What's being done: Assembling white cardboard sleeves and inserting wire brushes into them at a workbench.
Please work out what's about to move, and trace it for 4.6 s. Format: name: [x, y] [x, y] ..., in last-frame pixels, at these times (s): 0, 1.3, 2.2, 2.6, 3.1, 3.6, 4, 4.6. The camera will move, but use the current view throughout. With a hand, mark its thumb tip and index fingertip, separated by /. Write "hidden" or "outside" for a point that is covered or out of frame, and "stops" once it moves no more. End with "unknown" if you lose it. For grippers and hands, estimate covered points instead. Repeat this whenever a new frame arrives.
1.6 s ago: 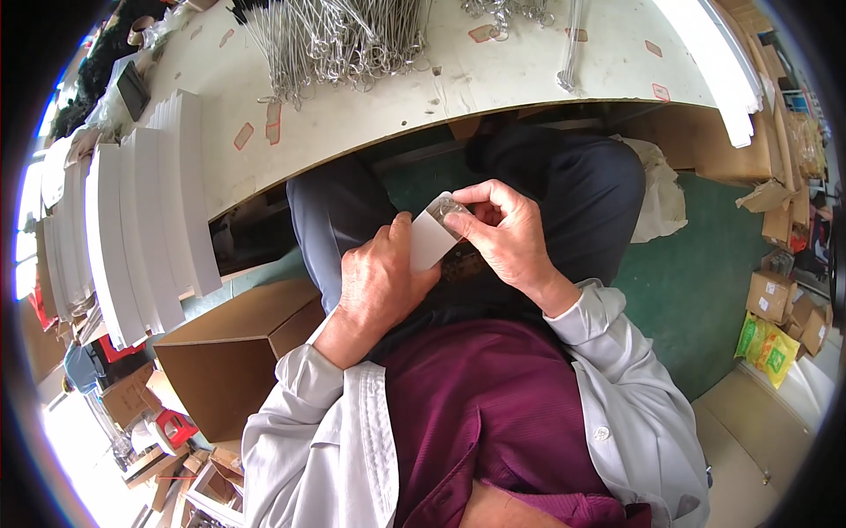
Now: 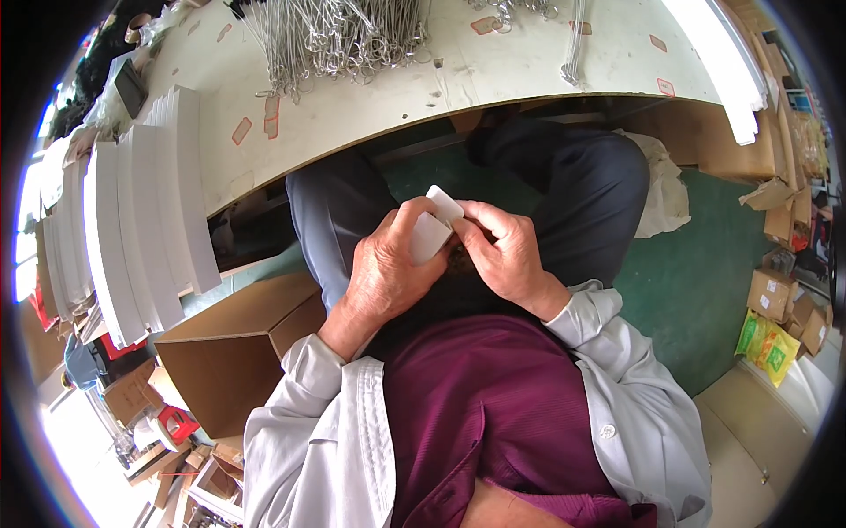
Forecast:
long white cardboard box: [428, 235] [436, 241] [426, 239] [386, 283] [206, 188] [196, 162] stops
left hand: [448, 248]/[431, 202] [449, 255]/[426, 215] [438, 250]/[416, 206] [425, 264]/[405, 228] [219, 153]/[206, 162] [205, 154]/[188, 129] [285, 136]/[273, 116] [283, 135]/[277, 119]
right hand: [457, 222]/[449, 206] [445, 218]/[451, 225] [429, 246]/[430, 205] [447, 214]/[440, 190] [477, 146]/[474, 136] [598, 123]/[600, 119] [717, 123]/[737, 111] [720, 124]/[739, 111]

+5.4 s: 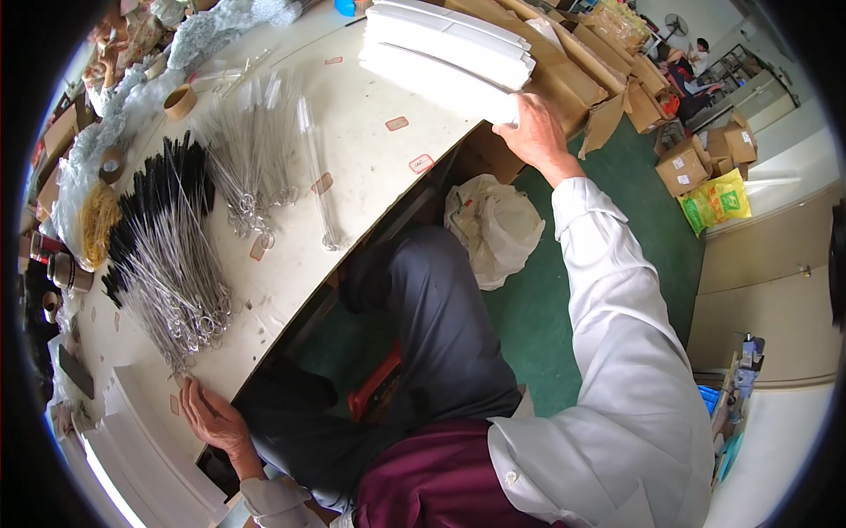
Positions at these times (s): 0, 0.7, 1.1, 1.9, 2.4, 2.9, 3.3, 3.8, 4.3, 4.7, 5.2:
long white cardboard box: [440, 84] [260, 272] [272, 367] [274, 397] [277, 398] [275, 393] [275, 381] [269, 362] [242, 337] [252, 344] [260, 343]
left hand: [202, 392]/[191, 379] [293, 392]/[264, 365] [302, 377]/[269, 328] [307, 388]/[276, 351] [313, 393]/[282, 356] [308, 382]/[280, 348] [297, 394]/[262, 360] [270, 396]/[228, 366] [246, 362]/[213, 341] [259, 367]/[221, 350] [246, 388]/[215, 363]
right hand: [499, 125]/[513, 96] [389, 284]/[371, 222] [348, 346]/[305, 316] [324, 360]/[322, 332] [327, 357]/[325, 353] [334, 371]/[294, 335] [331, 357]/[291, 329] [307, 352]/[270, 321] [278, 317]/[243, 301] [289, 331]/[253, 306] [294, 329]/[261, 298]

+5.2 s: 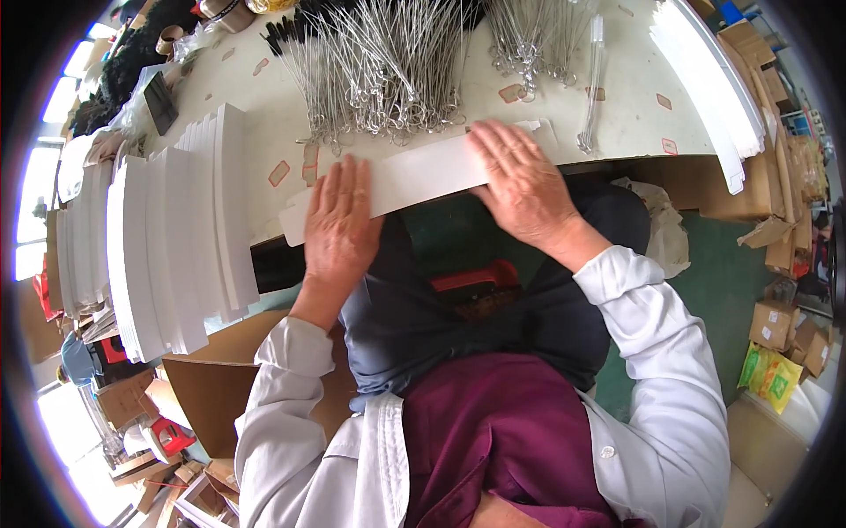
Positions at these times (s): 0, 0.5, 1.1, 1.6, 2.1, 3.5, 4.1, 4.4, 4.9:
long white cardboard box: [415, 176] [426, 210] [426, 282] [434, 287] [444, 290] [453, 292] [448, 292] [458, 297] [459, 300]
left hand: [374, 206]/[365, 161] [344, 251]/[333, 208] [445, 279]/[419, 235] [462, 292]/[438, 236] [461, 295]/[448, 256] [463, 301]/[446, 263] [463, 300]/[441, 260] [470, 303]/[450, 267] [473, 304]/[452, 271]
right hand: [476, 185]/[473, 136] [521, 181]/[510, 146] [477, 252]/[485, 213] [463, 269]/[462, 266] [466, 271]/[464, 255] [464, 266]/[467, 275] [460, 277]/[455, 261] [460, 269]/[456, 274] [462, 269]/[461, 274]

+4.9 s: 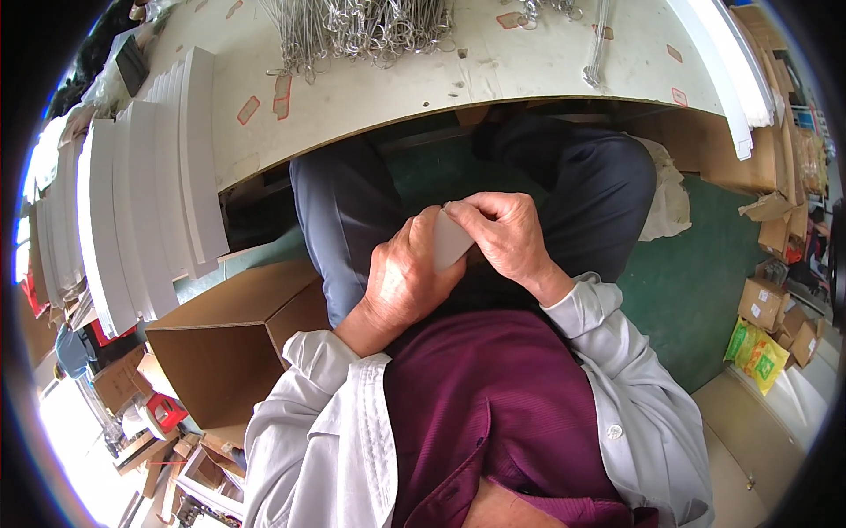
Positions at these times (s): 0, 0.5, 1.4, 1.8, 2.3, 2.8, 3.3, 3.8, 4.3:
long white cardboard box: [448, 240] [446, 241] [440, 238] [438, 233] [349, 212] [237, 125] [232, 116] stops
left hand: [464, 247]/[441, 209] [460, 248]/[438, 211] [448, 249]/[429, 205] [447, 241]/[430, 200] [375, 235]/[333, 198] [282, 58]/[246, 69] [382, 27]/[375, 24] [349, 39]/[336, 44] [411, 129]/[412, 128]
right hand: [452, 207]/[451, 214] [450, 211]/[446, 211] [441, 243]/[440, 200] [442, 234]/[437, 197] [479, 160]/[471, 138] [487, 159]/[481, 151] [498, 149]/[491, 141] outside/[318, 7] outside

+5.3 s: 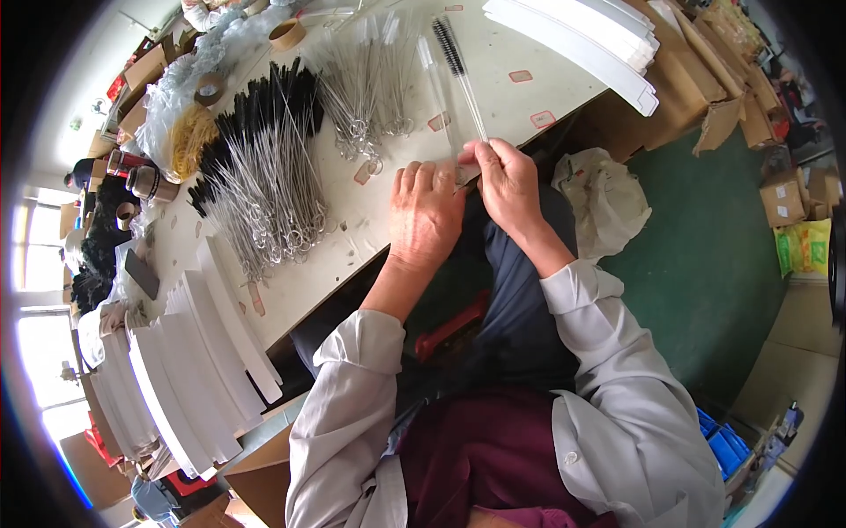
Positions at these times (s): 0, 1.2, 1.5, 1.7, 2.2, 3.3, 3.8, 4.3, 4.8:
bunch of black-bristled wire brushes: [478, 125] [457, 114] [323, 193] [292, 251] [314, 284] [360, 290] [381, 298] [374, 304] [371, 301]
bunch of thin white-tipped wire brushes: [442, 106] [373, 200] [323, 251] [298, 327] [299, 341] [354, 305] [365, 298] [367, 305] [369, 305]
left hand: [459, 190]/[450, 167] [311, 269]/[301, 265] [192, 284]/[205, 257] [138, 286]/[156, 258] [193, 289]/[209, 280] [249, 266]/[248, 264] [269, 257]/[269, 258] [339, 299]/[353, 282] [358, 295]/[371, 299]
right hand: [481, 142]/[469, 153] [466, 137]/[461, 154] [335, 208]/[337, 230] [324, 280]/[326, 306] [342, 302]/[333, 329] [393, 311]/[387, 330] [411, 323]/[400, 329] [411, 322]/[404, 335] [398, 312]/[376, 290]

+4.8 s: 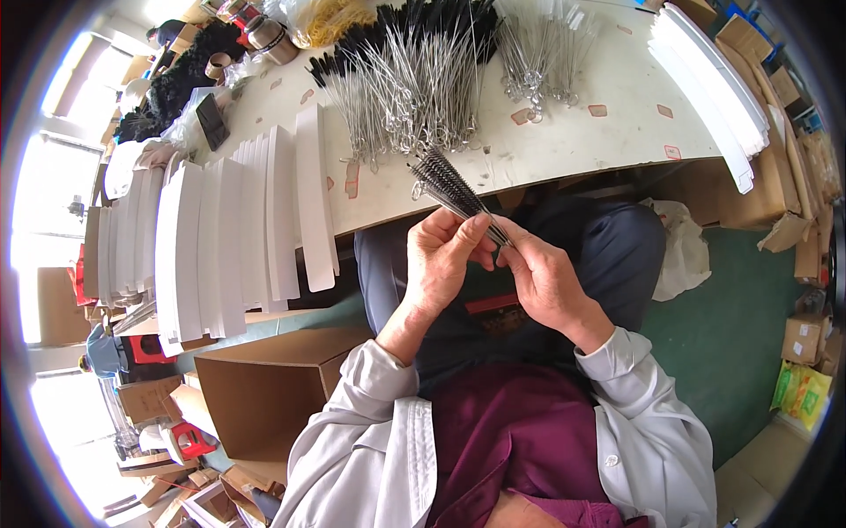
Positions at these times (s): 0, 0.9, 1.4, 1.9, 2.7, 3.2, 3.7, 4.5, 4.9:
long white cardboard box: [313, 198] [316, 185] [304, 186] [299, 189] [316, 198] [335, 201] [383, 209] [426, 293] [443, 304]
bunch of black-bristled wire brushes: [488, 227] [494, 229] [463, 290] [468, 294] [463, 278] [462, 268] [494, 256] [523, 256] [505, 266]
bunch of thin white-tipped wire brushes: [478, 232] [489, 230] [459, 294] [466, 297] [464, 284] [465, 276] [494, 258] [523, 259] [506, 269]
left hand: [483, 215]/[486, 225] [327, 235]/[317, 241] [350, 218]/[358, 195] [353, 212]/[365, 195] [387, 221]/[396, 211] [386, 210]/[404, 209] [448, 230]/[474, 226] [446, 306]/[460, 257] [469, 312]/[461, 272]
right hand: [506, 249]/[497, 219] [508, 247]/[499, 234] [485, 299]/[474, 313] [485, 299]/[480, 321] [479, 286]/[477, 312] [480, 306]/[484, 298] [461, 262]/[463, 256] [505, 267]/[507, 252] [510, 267]/[509, 249]

